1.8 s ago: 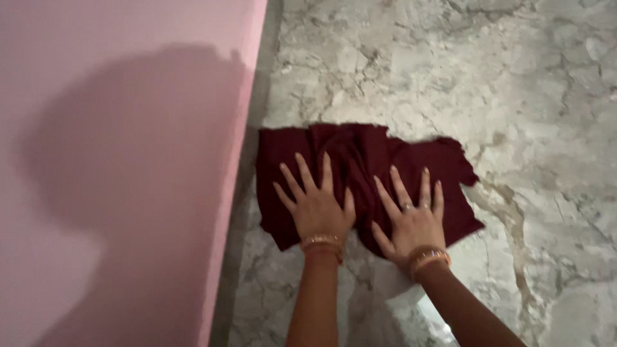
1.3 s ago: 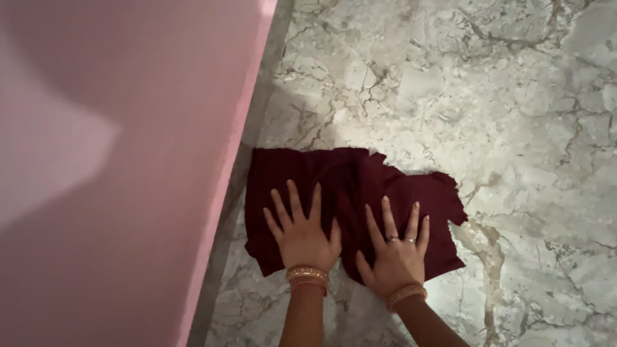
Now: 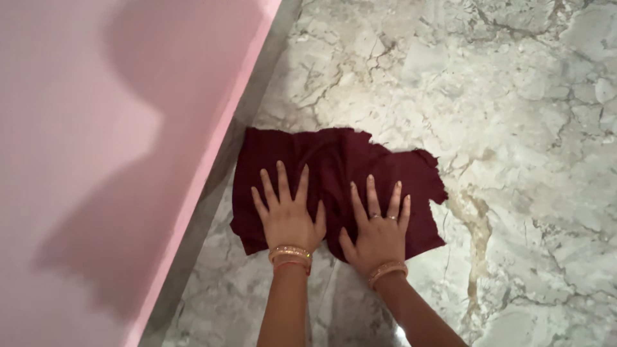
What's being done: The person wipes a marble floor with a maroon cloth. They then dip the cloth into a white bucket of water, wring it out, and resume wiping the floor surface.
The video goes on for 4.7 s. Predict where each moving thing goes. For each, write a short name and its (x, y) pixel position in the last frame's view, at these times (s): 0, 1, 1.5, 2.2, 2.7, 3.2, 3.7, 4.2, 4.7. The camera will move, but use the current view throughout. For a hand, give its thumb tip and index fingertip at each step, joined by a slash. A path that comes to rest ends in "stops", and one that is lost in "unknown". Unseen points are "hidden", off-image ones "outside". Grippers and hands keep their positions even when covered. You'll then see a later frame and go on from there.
maroon cloth: (335, 188) outside (277, 170) (289, 240) (228, 318) outside outside outside outside
left hand: (319, 202)/(304, 165) outside (286, 205)/(239, 188) (310, 269)/(261, 260) outside/(207, 345) outside outside outside outside
right hand: (342, 229)/(355, 184) outside (294, 183)/(278, 143) (319, 253)/(289, 221) (260, 327)/(230, 300) outside outside outside outside

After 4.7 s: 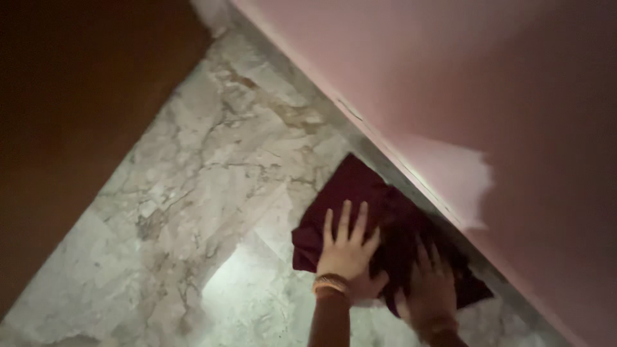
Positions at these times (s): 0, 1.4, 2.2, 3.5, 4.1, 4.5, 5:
maroon cloth: (388, 236) (308, 164) (302, 166) (368, 341) outside outside outside
left hand: (387, 280)/(379, 228) (311, 196)/(290, 159) (305, 195)/(281, 160) outside/(343, 338) outside outside outside
right hand: (400, 290)/(413, 253) (345, 207)/(347, 179) (336, 195)/(338, 157) outside/(394, 329) outside/(403, 340) outside outside

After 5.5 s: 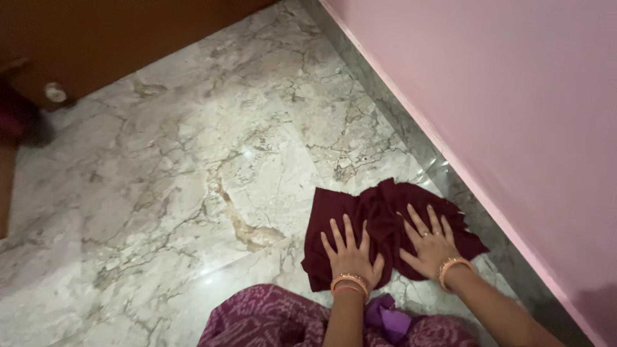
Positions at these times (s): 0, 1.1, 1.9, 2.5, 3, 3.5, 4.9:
maroon cloth: (388, 229) (308, 171) (349, 203) (318, 155) (266, 168) (277, 212) (238, 188)
left hand: (382, 255)/(364, 220) (304, 188)/(283, 164) (348, 226)/(323, 195) (312, 173)/(297, 147) (261, 189)/(244, 164) (264, 242)/(243, 218) (225, 205)/(201, 186)
right hand: (401, 254)/(403, 217) (322, 186)/(323, 158) (365, 226)/(363, 191) (329, 174)/(333, 143) (281, 186)/(281, 155) (304, 233)/(301, 198) (258, 202)/(257, 169)

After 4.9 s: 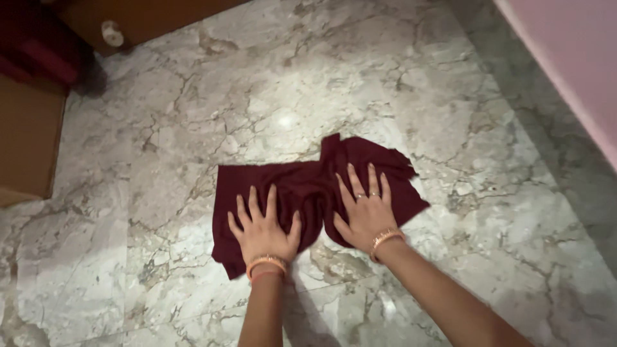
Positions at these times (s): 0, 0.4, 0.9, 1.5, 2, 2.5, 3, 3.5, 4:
maroon cloth: (313, 195) (289, 189) (290, 265) (268, 270) (205, 208) (146, 193) (158, 244) (220, 289) outside
left hand: (296, 214)/(270, 185) (273, 196)/(247, 172) (269, 288)/(238, 261) (254, 282)/(215, 256) (192, 221)/(159, 196) (116, 218)/(88, 201) (142, 268)/(104, 259) (194, 313)/(183, 295) outside
right hand: (335, 216)/(340, 174) (301, 215)/(310, 183) (320, 293)/(315, 246) (296, 302)/(288, 261) (227, 239)/(226, 209) (171, 214)/(167, 182) (191, 263)/(180, 229) (254, 291)/(244, 277) outside

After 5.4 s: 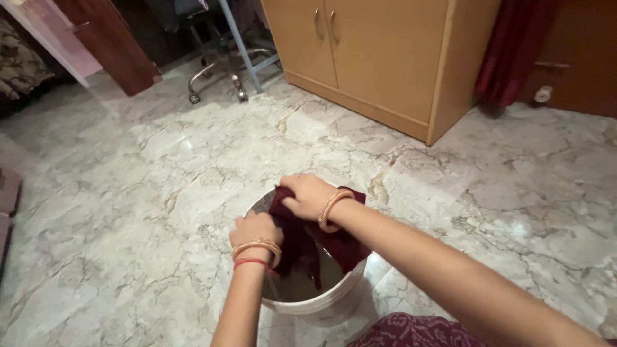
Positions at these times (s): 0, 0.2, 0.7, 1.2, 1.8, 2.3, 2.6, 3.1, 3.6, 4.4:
maroon cloth: (310, 234) (315, 241) (320, 263) (314, 272) (326, 276) (325, 278) (322, 276) (296, 254) (294, 210) (280, 238)
left hand: (281, 227)/(270, 224) (297, 245)/(276, 237) (309, 282)/(310, 269) (305, 255)/(295, 246) (303, 262)/(301, 257) (302, 259)/(302, 257) (309, 273)/(307, 266) (281, 211)/(278, 209) (319, 243)/(260, 218) (279, 235)/(257, 218)
right hand: (283, 201)/(281, 189) (288, 225)/(289, 215) (333, 264)/(329, 260) (307, 236)/(311, 233) (320, 241)/(320, 240) (328, 244)/(322, 241) (333, 266)/(331, 255) (290, 235)/(294, 224) (299, 168)/(293, 166) (292, 216)/(277, 234)

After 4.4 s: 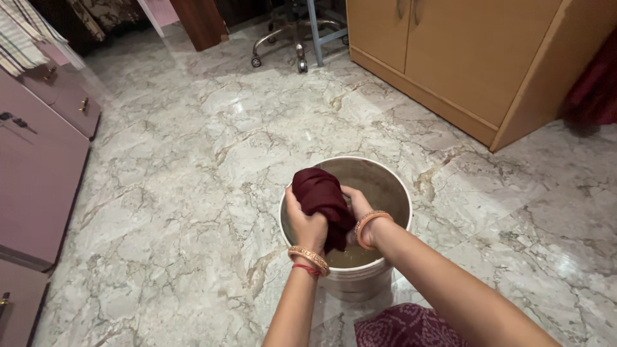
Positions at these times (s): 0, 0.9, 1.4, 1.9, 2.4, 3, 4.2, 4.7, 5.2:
maroon cloth: (323, 204) (318, 202) (320, 203) (328, 206) (321, 184) (333, 192) (337, 187) (347, 206) (314, 199)
left hand: (324, 200)/(306, 180) (301, 198)/(296, 180) (304, 202)/(304, 187) (307, 194)/(324, 182) (311, 184)/(306, 171) (332, 187)/(328, 172) (335, 188)/(308, 150) (340, 193)/(348, 177) (299, 194)/(291, 183)
right hand: (338, 187)/(319, 200) (342, 175)/(314, 203) (336, 178)/(318, 191) (345, 171)/(322, 194) (343, 164)/(322, 173) (340, 180)/(327, 188) (348, 167)/(328, 173) (342, 173)/(329, 190) (335, 181)/(347, 189)

